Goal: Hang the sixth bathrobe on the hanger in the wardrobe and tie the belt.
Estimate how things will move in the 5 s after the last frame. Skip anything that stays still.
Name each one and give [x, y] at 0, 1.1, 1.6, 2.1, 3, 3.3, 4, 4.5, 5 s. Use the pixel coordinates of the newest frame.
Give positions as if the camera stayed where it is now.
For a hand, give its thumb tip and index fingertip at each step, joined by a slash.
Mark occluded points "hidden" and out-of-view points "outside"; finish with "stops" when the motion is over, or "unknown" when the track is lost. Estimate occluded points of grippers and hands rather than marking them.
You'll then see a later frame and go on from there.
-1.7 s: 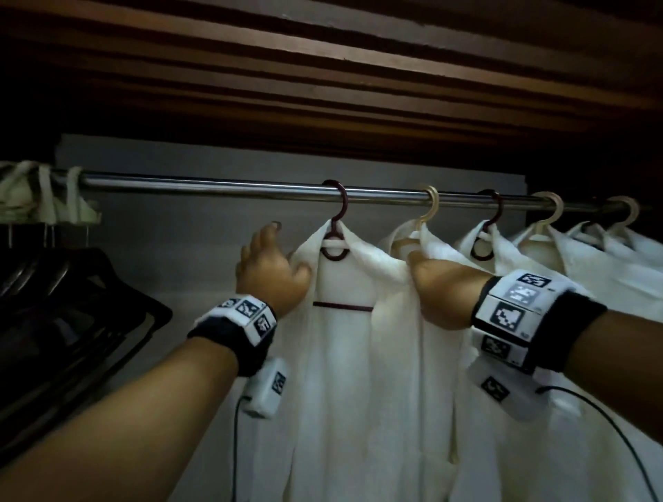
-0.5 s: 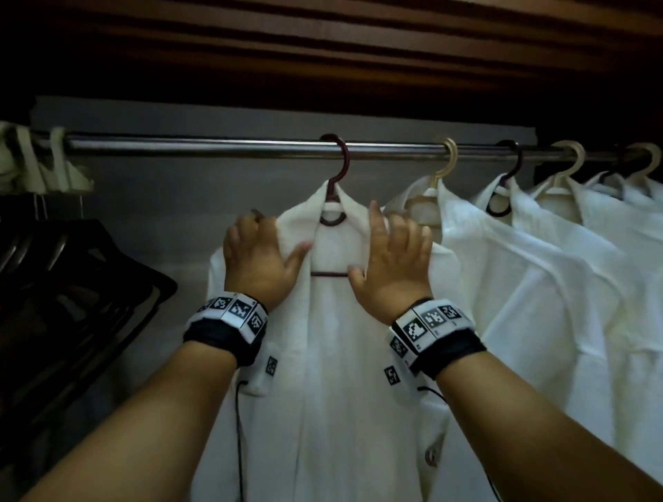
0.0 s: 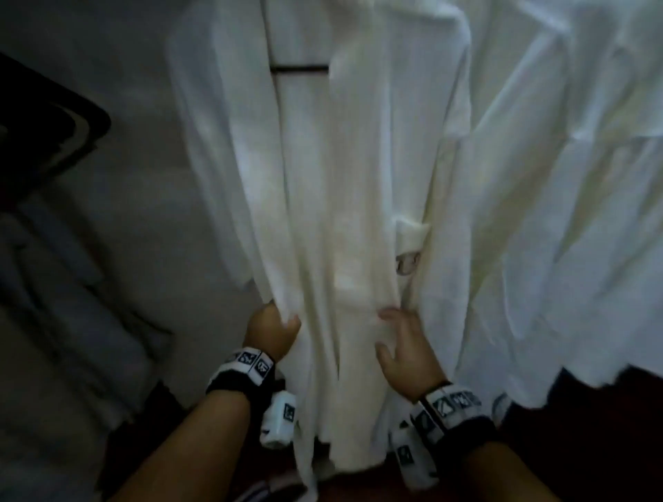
white bathrobe with red logo: [337, 207] [332, 252] [307, 254] [291, 250] [356, 302] [329, 303] [326, 277] [335, 276] [313, 290]
white bathrobe belt: [304, 455] [304, 455] [304, 455] [296, 390] [437, 485] outside [331, 430] [331, 417] [343, 383]
left hand: [296, 316]/[290, 314] [310, 366]/[282, 344] [248, 338]/[248, 334] [277, 349]/[253, 320] [338, 367]/[320, 348] [325, 383]/[308, 357] [259, 305]/[244, 283] [299, 328]/[289, 324] [265, 348]/[254, 317]
right hand: [378, 344]/[380, 316] [350, 339]/[338, 304] [311, 352]/[318, 330] [294, 346]/[303, 345] [409, 500]/[384, 445] [392, 468]/[381, 448] [331, 395]/[334, 429] [312, 388]/[328, 378] [327, 389]/[331, 399]

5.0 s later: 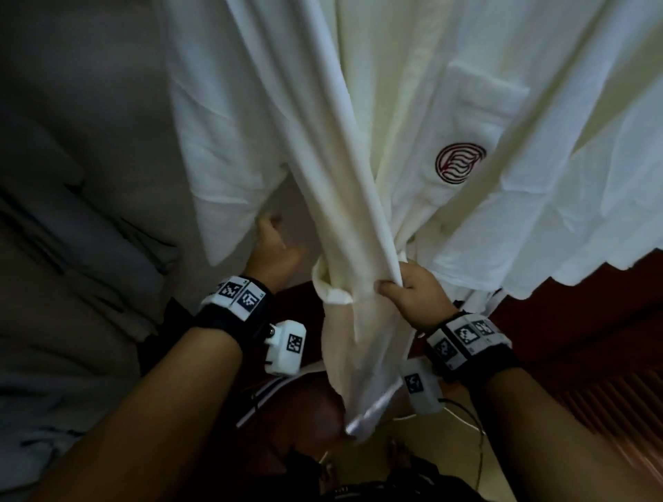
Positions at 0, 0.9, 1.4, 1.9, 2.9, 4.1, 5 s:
white bathrobe with red logo: [357, 176] [376, 176] [376, 168] [354, 157] [379, 171] [404, 237] [312, 241]
white bathrobe belt: [406, 271] [363, 282] [341, 287] [240, 313] [455, 363] [398, 475] [341, 364]
left hand: [307, 244]/[286, 212] [331, 289]/[328, 264] [349, 283]/[345, 283] [245, 236]/[245, 233] [310, 332]/[348, 320] [406, 480]/[394, 476] [277, 421]/[278, 414]
right hand: [378, 281]/[384, 290] [390, 273]/[394, 283] [399, 271]/[404, 284] [457, 230]/[457, 245] [490, 358]/[457, 340] [422, 466]/[418, 451] [446, 475]/[411, 361]

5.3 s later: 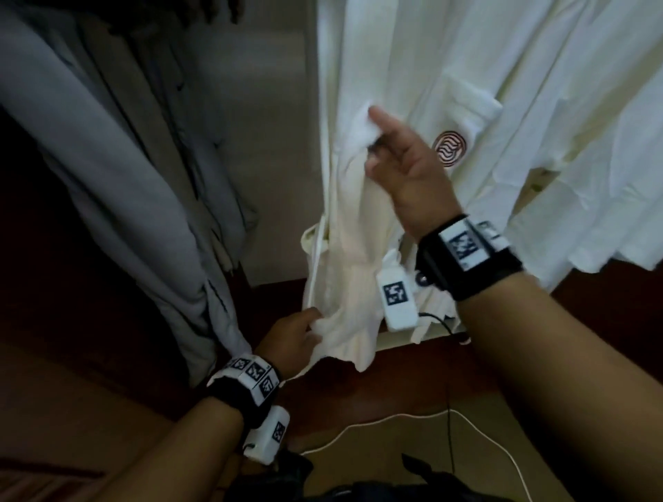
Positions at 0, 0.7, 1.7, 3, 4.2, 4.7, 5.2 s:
white bathrobe with red logo: [378, 176] [386, 181] [395, 168] [466, 21] hidden outside outside
white bathrobe belt: [342, 279] [366, 320] [373, 309] hidden hidden hidden hidden
left hand: [318, 335]/[322, 330] [317, 340]/[316, 338] [352, 327]/[348, 322] outside unknown
right hand: [366, 171]/[368, 127] [428, 310]/[426, 289] [363, 308]/[369, 282] outside unknown

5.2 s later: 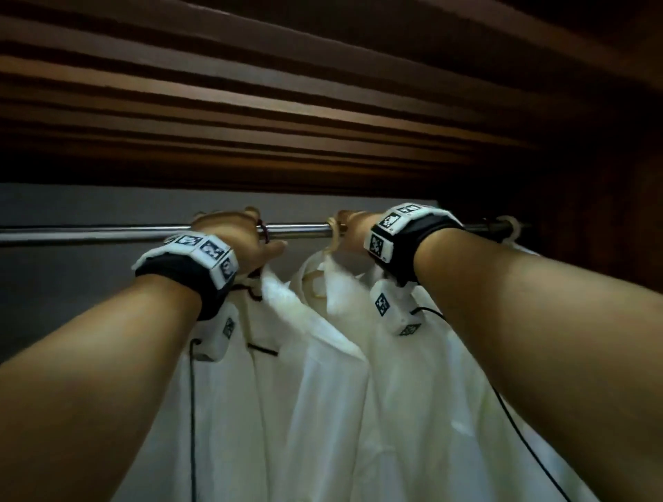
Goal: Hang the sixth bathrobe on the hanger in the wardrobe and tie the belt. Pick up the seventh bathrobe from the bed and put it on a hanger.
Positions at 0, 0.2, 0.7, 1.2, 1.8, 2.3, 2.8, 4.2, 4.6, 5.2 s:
white bathrobe with red logo: [285, 398] [263, 410] hidden hidden hidden hidden hidden hidden hidden hidden
dark red plastic hanger: [255, 277] [258, 292] hidden hidden hidden hidden hidden hidden hidden hidden
left hand: [286, 241]/[253, 231] [306, 234]/[269, 230] unknown
right hand: [338, 249]/[339, 231] [427, 287]/[415, 260] unknown

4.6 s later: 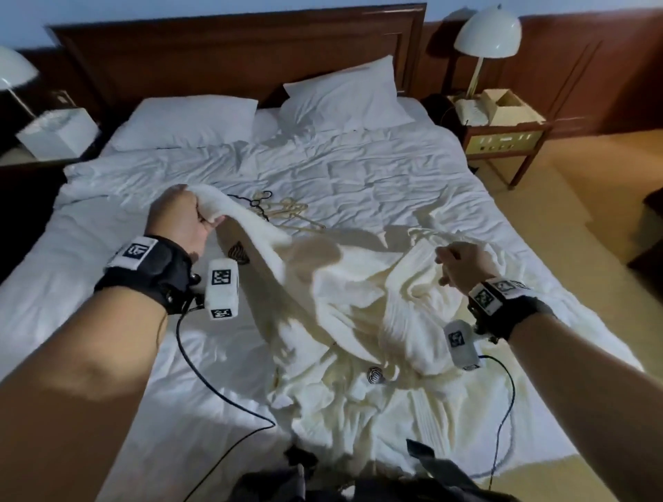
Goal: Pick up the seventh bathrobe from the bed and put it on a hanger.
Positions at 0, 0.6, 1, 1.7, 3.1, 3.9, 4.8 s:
cream-white bathrobe with red logo: [352, 321] [354, 311] [369, 348] [324, 326] [264, 340] [193, 302] [214, 297]
left hand: [201, 198]/[206, 185] [312, 229]/[296, 203] [363, 309]/[356, 302] [285, 255]/[284, 253] [152, 305]/[159, 308] [56, 305]/[51, 287] [135, 257]/[129, 259]
right hand: [440, 253]/[440, 266] [374, 306]/[379, 325] [342, 262]/[344, 285] [336, 350]/[334, 311] [296, 351]/[295, 347] [126, 326]/[137, 312] [250, 244]/[258, 238]

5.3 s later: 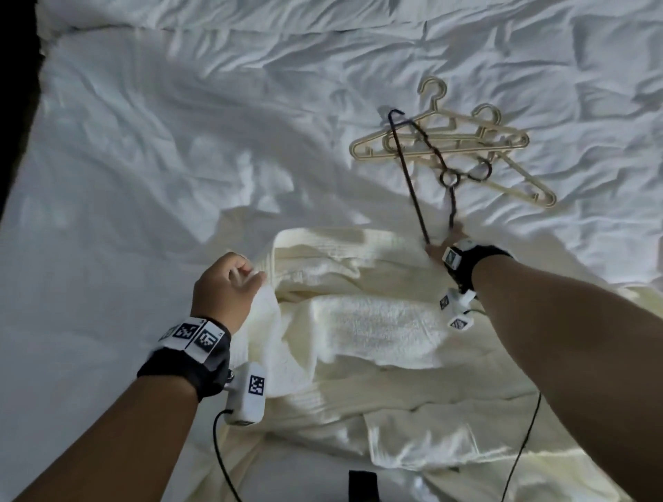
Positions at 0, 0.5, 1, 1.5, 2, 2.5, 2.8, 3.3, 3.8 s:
cream-white bathrobe with red logo: [388, 347] [371, 379] [380, 479] outside outside outside outside outside outside
dark red plastic hanger: [432, 181] [415, 215] outside outside outside outside outside outside outside
left hand: [260, 274]/[250, 275] [243, 322]/[232, 331] [129, 495]/[137, 500] outside outside outside outside outside outside
right hand: [429, 248]/[453, 232] [462, 244]/[444, 240] [393, 484]/[429, 498] outside outside outside outside outside outside

